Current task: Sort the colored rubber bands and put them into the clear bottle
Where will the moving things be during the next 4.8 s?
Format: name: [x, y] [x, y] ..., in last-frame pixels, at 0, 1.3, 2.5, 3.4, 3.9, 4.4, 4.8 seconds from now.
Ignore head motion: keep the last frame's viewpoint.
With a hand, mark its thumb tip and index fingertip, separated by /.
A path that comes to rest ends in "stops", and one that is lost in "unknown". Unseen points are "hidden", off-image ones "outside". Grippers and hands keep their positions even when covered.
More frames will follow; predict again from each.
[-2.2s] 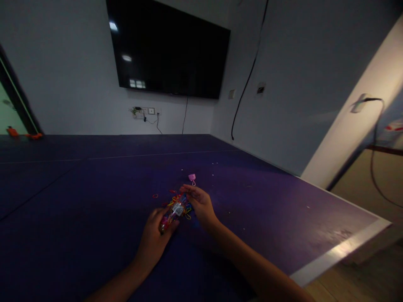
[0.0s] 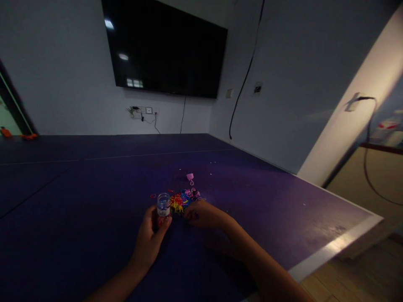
clear plastic bottle: [163, 209] [173, 221] [157, 210] [166, 213] [167, 218] stops
left hand: [169, 217]/[163, 208] [173, 228]/[170, 215] [165, 216]/[158, 205] [170, 218]/[165, 203] [172, 222]/[167, 206] [173, 224]/[170, 209] [173, 224]/[169, 209]
right hand: [193, 223]/[185, 223] [195, 253]/[192, 255] [180, 204]/[173, 201] [174, 195]/[174, 193] [178, 203]/[177, 197] [179, 208]/[178, 202] [178, 206]/[179, 200]

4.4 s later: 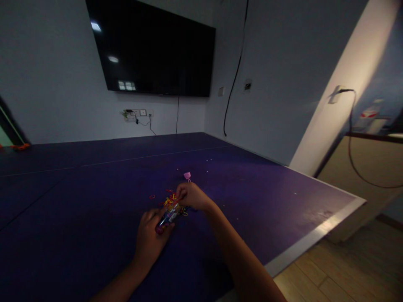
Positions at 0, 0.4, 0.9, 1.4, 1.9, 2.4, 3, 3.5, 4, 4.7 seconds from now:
clear plastic bottle: [168, 217] [167, 219] [165, 215] [164, 213] [163, 213] [163, 212] [142, 208] [151, 209] [173, 230] [177, 235]
pile of colored rubber bands: [177, 204] [178, 204] [179, 206] [180, 205] [178, 205] [178, 207] [180, 200] [180, 200] [180, 200] [181, 196]
left hand: [173, 222]/[170, 208] [173, 222]/[169, 208] [171, 218]/[166, 205] [171, 217]/[164, 203] [170, 216]/[164, 202] [169, 215]/[162, 202] [152, 209]/[142, 204] [159, 214]/[151, 204] [175, 238]/[174, 219] [176, 244]/[177, 223]
right hand: [179, 206]/[177, 200] [177, 205]/[178, 198] [174, 198]/[171, 197] [175, 190]/[171, 187] [174, 192]/[170, 182] [173, 188]/[170, 180] [176, 220]/[178, 227] [188, 219]/[190, 226] [183, 214]/[178, 219] [174, 202]/[165, 202]

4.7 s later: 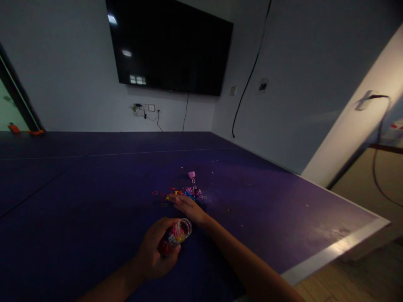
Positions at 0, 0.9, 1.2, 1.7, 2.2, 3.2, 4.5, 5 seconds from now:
clear plastic bottle: [177, 235] [178, 236] [178, 235] [178, 235] [179, 233] [177, 231] [168, 211] [165, 211]
pile of colored rubber bands: [184, 195] [169, 196] [169, 196] [169, 196] [171, 194] [174, 194] [182, 195] [184, 195]
single red rubber band: [156, 193] [158, 189] [158, 188] [162, 198] hidden hidden hidden hidden
left hand: [175, 244]/[179, 223] [174, 247]/[176, 223] [174, 247]/[175, 222] [174, 246]/[176, 222] [176, 246]/[177, 221] [177, 240]/[177, 220] [170, 218]/[168, 203] [170, 216]/[165, 201]
right hand: [176, 200]/[167, 199] [158, 179]/[159, 187] [158, 187]/[155, 190] [164, 208]/[162, 201] [179, 189]/[173, 187] [193, 183]/[189, 192] [195, 185]/[190, 181] [199, 194]/[190, 188]

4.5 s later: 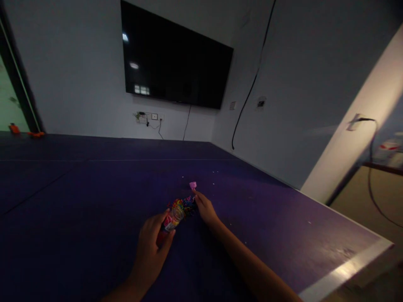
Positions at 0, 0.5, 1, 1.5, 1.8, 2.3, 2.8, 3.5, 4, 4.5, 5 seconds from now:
left hand: [171, 231]/[169, 214] [171, 229]/[166, 212] [172, 230]/[169, 214] [173, 230]/[169, 214] [174, 231]/[170, 215] [175, 231]/[172, 216] [176, 234]/[174, 217] [167, 226]/[162, 211] [169, 227]/[163, 212] [171, 229]/[167, 214] [172, 230]/[170, 214]
right hand: [196, 196]/[191, 191] [200, 206]/[191, 199] [196, 205]/[190, 203] [197, 199]/[192, 199] [198, 197]/[193, 196] [186, 205]/[183, 203] [182, 214]/[183, 212] [193, 199]/[189, 195] [187, 212]/[185, 202] [188, 206]/[183, 204] [191, 199]/[187, 198]

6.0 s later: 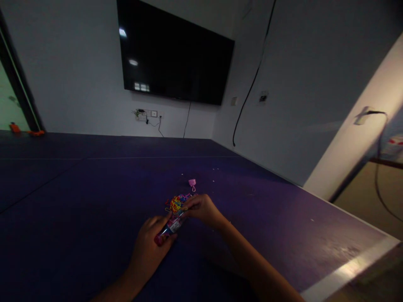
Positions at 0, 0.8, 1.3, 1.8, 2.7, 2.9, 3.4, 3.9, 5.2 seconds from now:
clear plastic bottle: [171, 227] [170, 227] [170, 226] [171, 226] [162, 217] [159, 216] [161, 217] [163, 218] [171, 231]
left hand: [174, 233]/[174, 215] [174, 232]/[173, 216] [174, 231]/[172, 214] [174, 231]/[172, 213] [165, 224]/[160, 210] [163, 223]/[156, 209] [164, 224]/[159, 212] [167, 225]/[161, 212] [175, 236]/[174, 219]
right hand: [181, 217]/[182, 213] [185, 213]/[181, 208] [182, 212]/[180, 202] [187, 203]/[185, 200] [187, 199]/[185, 196] [181, 218]/[184, 216] [185, 213]/[183, 210] [184, 209]/[180, 212] [188, 222]/[171, 205]

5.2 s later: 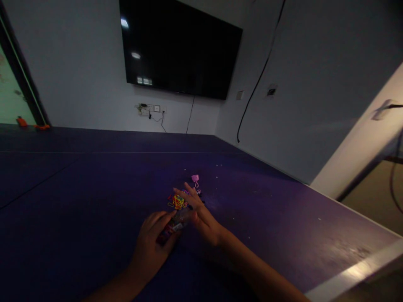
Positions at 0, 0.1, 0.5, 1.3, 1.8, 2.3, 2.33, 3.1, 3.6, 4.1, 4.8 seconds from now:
clear plastic bottle: [174, 226] [171, 225] [174, 225] [172, 226] [173, 229] [163, 214] [163, 214] [161, 213] [163, 215] [165, 212] [167, 212]
pile of colored rubber bands: [180, 201] [180, 201] [180, 201] [180, 201] [180, 201] [180, 201] [180, 201] [187, 197] [184, 198] [184, 200] [188, 198]
left hand: [177, 232]/[177, 214] [177, 230]/[176, 212] [178, 231]/[178, 213] [178, 232]/[177, 216] [180, 235]/[180, 219] [169, 218]/[164, 206] [169, 217]/[163, 205] [166, 218]/[159, 205] [168, 218]/[162, 206] [169, 219]/[162, 206] [170, 220]/[165, 208]
right hand: [192, 218]/[174, 200] [199, 211]/[177, 208] [196, 211]/[173, 211] [196, 207]/[176, 212] [188, 213]/[176, 195] [203, 186]/[194, 208] [201, 187]/[194, 209] [178, 217]/[170, 222] [179, 205]/[181, 192] [183, 202]/[180, 198] [188, 190]/[183, 190]

